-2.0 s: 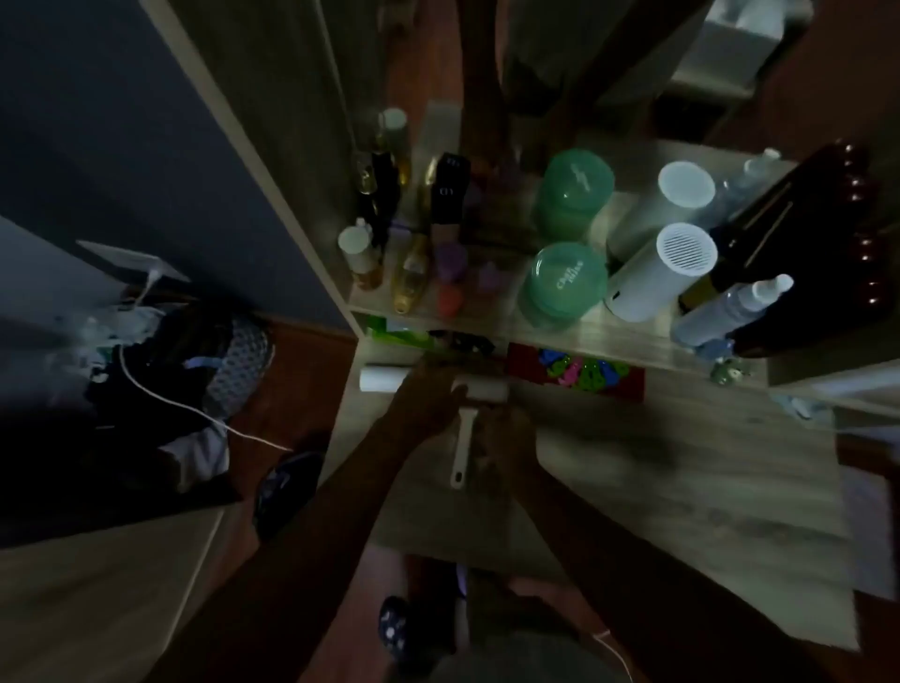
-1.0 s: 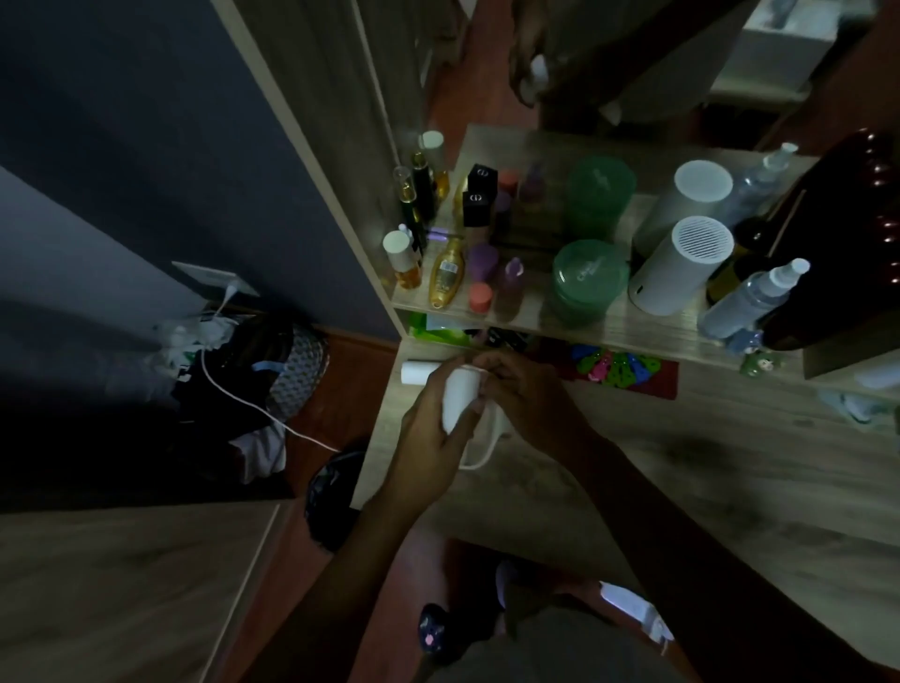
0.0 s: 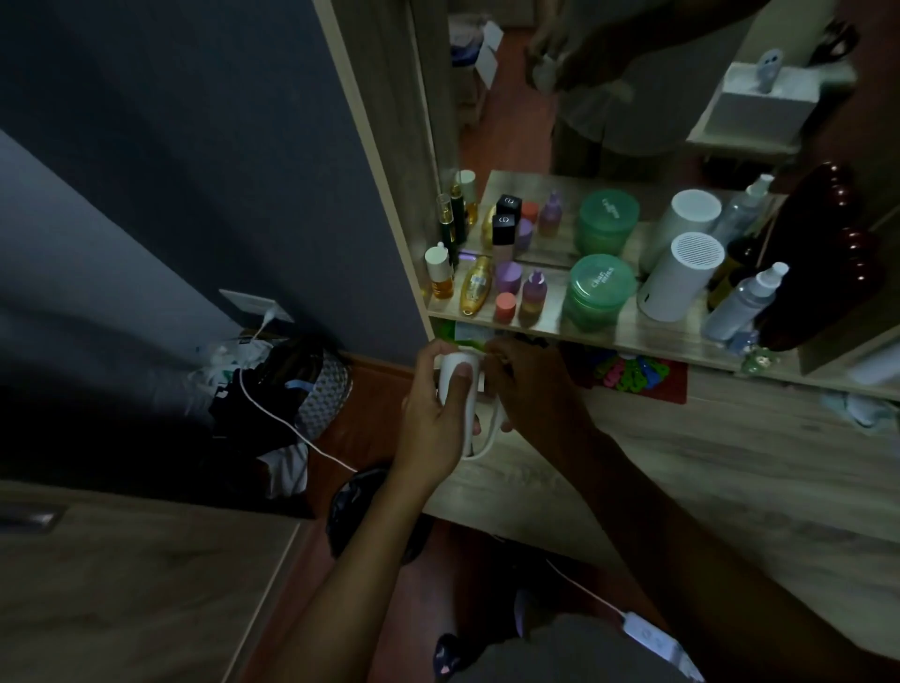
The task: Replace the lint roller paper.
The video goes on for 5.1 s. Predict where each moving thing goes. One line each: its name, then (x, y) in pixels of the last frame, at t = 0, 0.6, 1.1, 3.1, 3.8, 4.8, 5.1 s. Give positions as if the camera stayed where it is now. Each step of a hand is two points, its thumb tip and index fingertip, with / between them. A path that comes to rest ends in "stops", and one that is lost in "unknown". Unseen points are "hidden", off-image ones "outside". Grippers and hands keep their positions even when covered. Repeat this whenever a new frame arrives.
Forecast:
white lint roller handle: (496, 420) (501, 420) (504, 421) (567, 403) stops
used white lint roll: (457, 394) (461, 394) (457, 387) (497, 432) (509, 431) (488, 435) (479, 423)
left hand: (464, 362)/(463, 355) (464, 364)/(463, 348) (459, 349)/(457, 336) (515, 405)/(501, 408) (517, 413)/(516, 409) (505, 417)/(479, 422) (484, 435)/(475, 419)
right hand: (493, 351)/(489, 348) (495, 353)/(492, 354) (502, 360)/(496, 352) (511, 402)/(501, 401) (517, 395)/(512, 396) (521, 398)/(513, 396) (508, 374)/(511, 397)

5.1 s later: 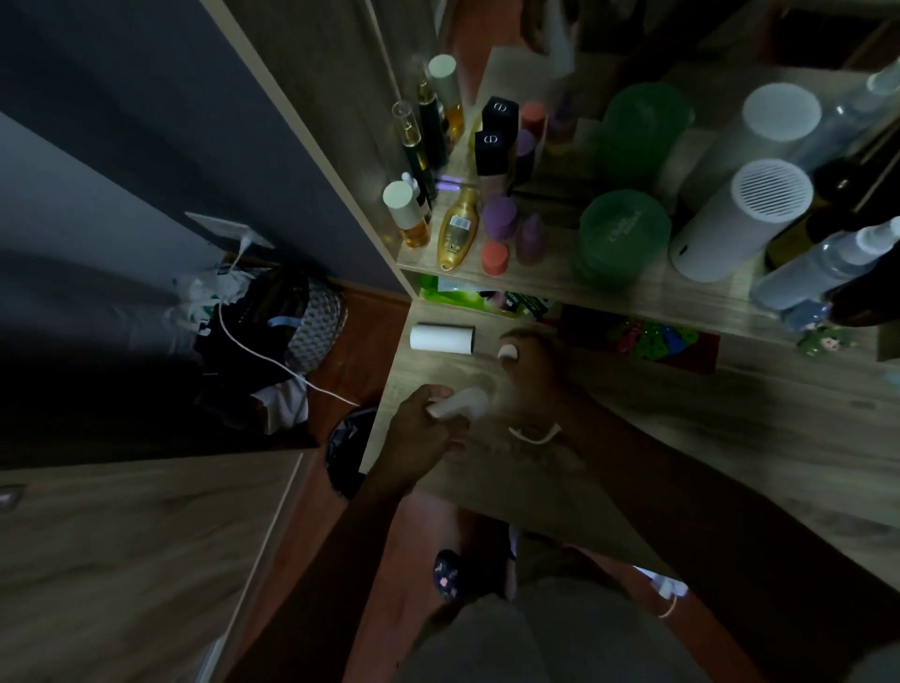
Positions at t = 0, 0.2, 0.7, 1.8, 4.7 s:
used white lint roll: (458, 406) (458, 401) (460, 400) (466, 429) (342, 480)
round white end cap: hidden hidden (471, 373) (495, 412) hidden
left hand: (464, 421)/(454, 400) (474, 404)/(442, 387) (479, 414)/(463, 400) (473, 453)/(469, 423) (360, 504)/(352, 494)
right hand: (500, 337)/(505, 357) (501, 354)/(505, 352) (492, 367)/(481, 355) (489, 429)/(492, 395) (359, 498)/(362, 480)

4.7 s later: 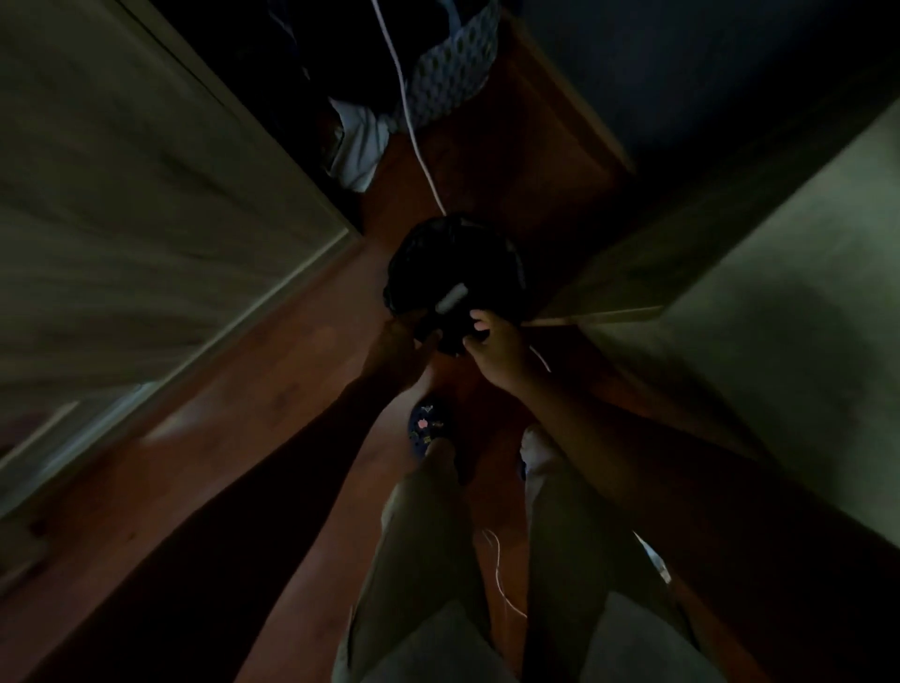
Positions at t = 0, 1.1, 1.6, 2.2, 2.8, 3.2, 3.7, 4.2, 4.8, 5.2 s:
left hand: (438, 341)/(425, 320) outside outside outside unknown
right hand: (469, 338)/(476, 315) outside outside unknown

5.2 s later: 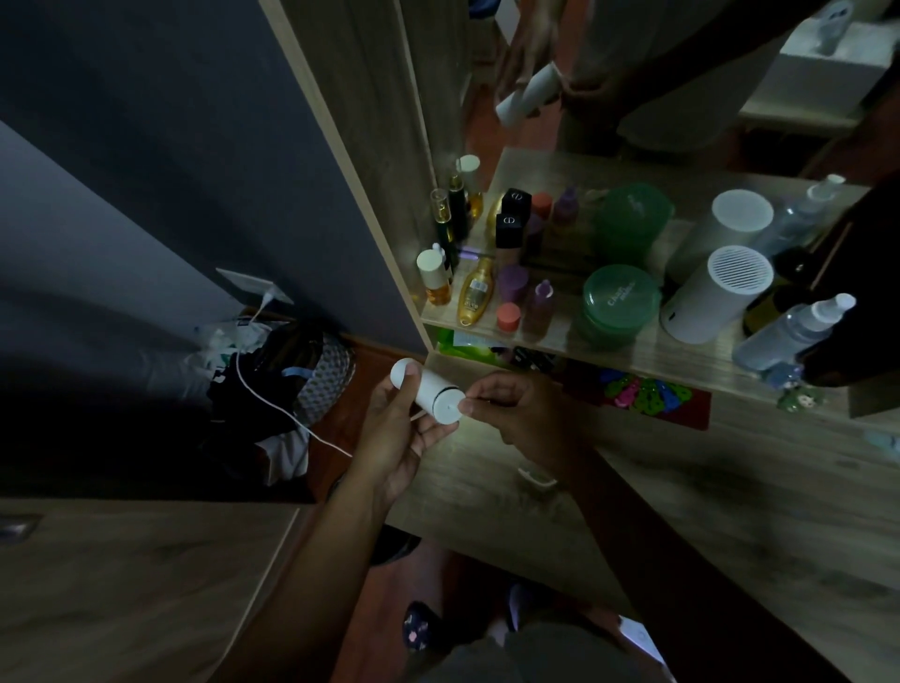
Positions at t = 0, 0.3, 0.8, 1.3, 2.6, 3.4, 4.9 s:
white lint roller handle: (546, 482) (546, 482) (546, 482) (575, 458) (414, 432) (435, 418) (321, 408)
fresh white lint roll: (427, 391) (425, 386) (423, 380) (433, 407) (363, 410) (391, 412) (321, 395)
round white end cap: (404, 373) (400, 369) (395, 354) (411, 378) hidden hidden hidden
round white end cap: (449, 406) (448, 401) (454, 407) (460, 437) (389, 458) (411, 466) hidden
left hand: (416, 367)/(424, 370) (416, 364)/(421, 365) (425, 365)/(407, 353) (438, 392)/(419, 378) (362, 403)/(345, 364) (392, 403)/(376, 361) (324, 398)/(287, 325)
right hand: (467, 405)/(472, 402) (462, 399)/(471, 395) (511, 400)/(519, 407) (569, 443)/(582, 450) (421, 357)/(443, 395) (429, 366)/(439, 387) (353, 346)/(377, 373)

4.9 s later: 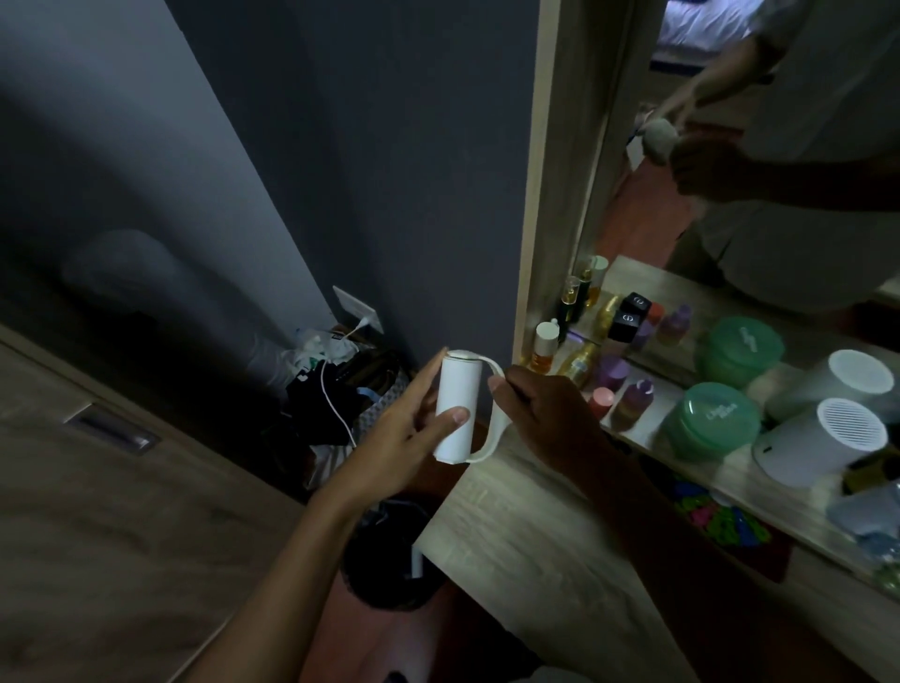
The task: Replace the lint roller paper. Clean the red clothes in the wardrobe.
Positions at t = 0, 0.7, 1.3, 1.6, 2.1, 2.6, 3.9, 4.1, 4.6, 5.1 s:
white lint roller handle: (501, 410) (169, 437) (96, 428) (120, 414) (14, 451) outside outside outside outside outside
fresh white lint roll: (457, 408) (128, 429) (61, 411) (86, 398) outside outside outside outside outside outside
wooden sliding wardrobe door: (120, 521) (120, 521) outside outside outside outside hidden hidden hidden hidden
left hand: (462, 411)/(448, 345) (109, 426)/(111, 410) (81, 424)/(84, 443) (83, 427)/(83, 451) outside outside outside outside outside outside
right hand: (491, 378)/(506, 405) (164, 416)/(191, 436) (95, 406)/(106, 430) (118, 393)/(127, 420) (14, 426)/(27, 457) outside outside outside outside outside

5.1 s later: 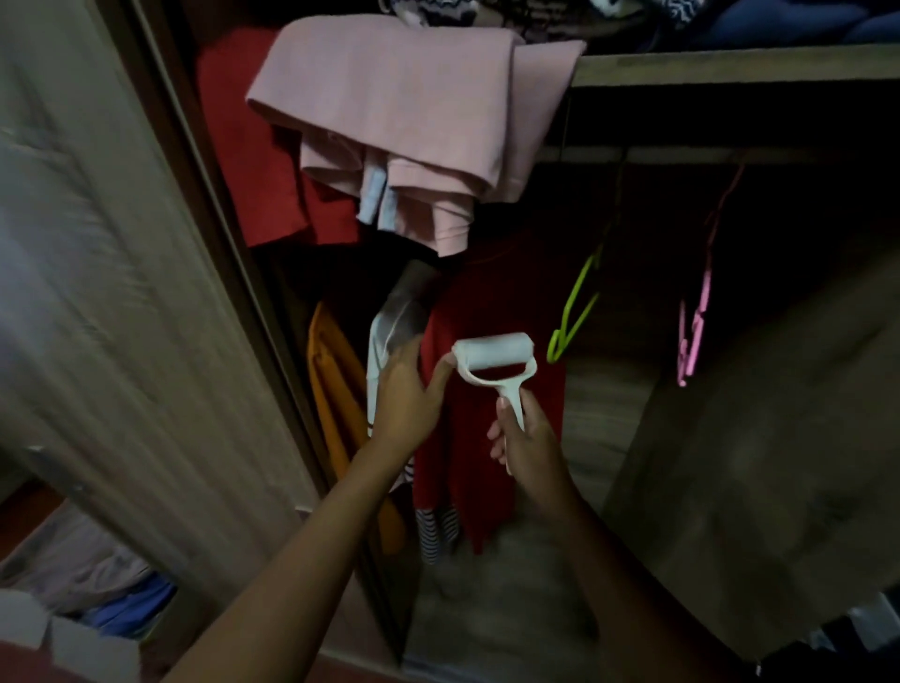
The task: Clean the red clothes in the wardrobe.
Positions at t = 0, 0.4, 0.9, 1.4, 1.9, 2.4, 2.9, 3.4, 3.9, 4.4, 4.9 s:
white lint roller handle: (508, 387) (499, 331) (488, 405) (495, 410) (498, 408) (503, 404) (513, 395) (523, 348) (514, 402) (527, 345) (486, 428)
fresh white lint roll: (494, 351) (477, 297) (465, 386) (467, 387) (471, 390) (475, 381) (490, 380) (501, 324) (492, 391) (505, 318) (463, 421)
red long-sleeved shirt: (485, 387) (464, 382) (468, 369) (462, 374) (463, 377) (459, 380) (459, 389) (460, 389) (451, 390) stops
left hand: (451, 351)/(439, 347) (425, 341)/(438, 352) (427, 342)/(443, 360) (433, 345)/(453, 368) (456, 333)/(442, 365) (446, 339)/(449, 366) (442, 347)/(458, 365) (451, 350)/(460, 370) (446, 351)/(465, 364) (447, 350)/(469, 367) (441, 350)/(458, 366)
right hand: (501, 397)/(491, 399) (496, 343)/(483, 343) (490, 419)/(482, 421) (493, 420)/(482, 422) (500, 421)/(491, 417) (504, 418)/(495, 418) (519, 410)/(515, 413) (528, 358)/(520, 360) (525, 415)/(522, 420) (529, 349)/(522, 352) (499, 436)/(492, 437)

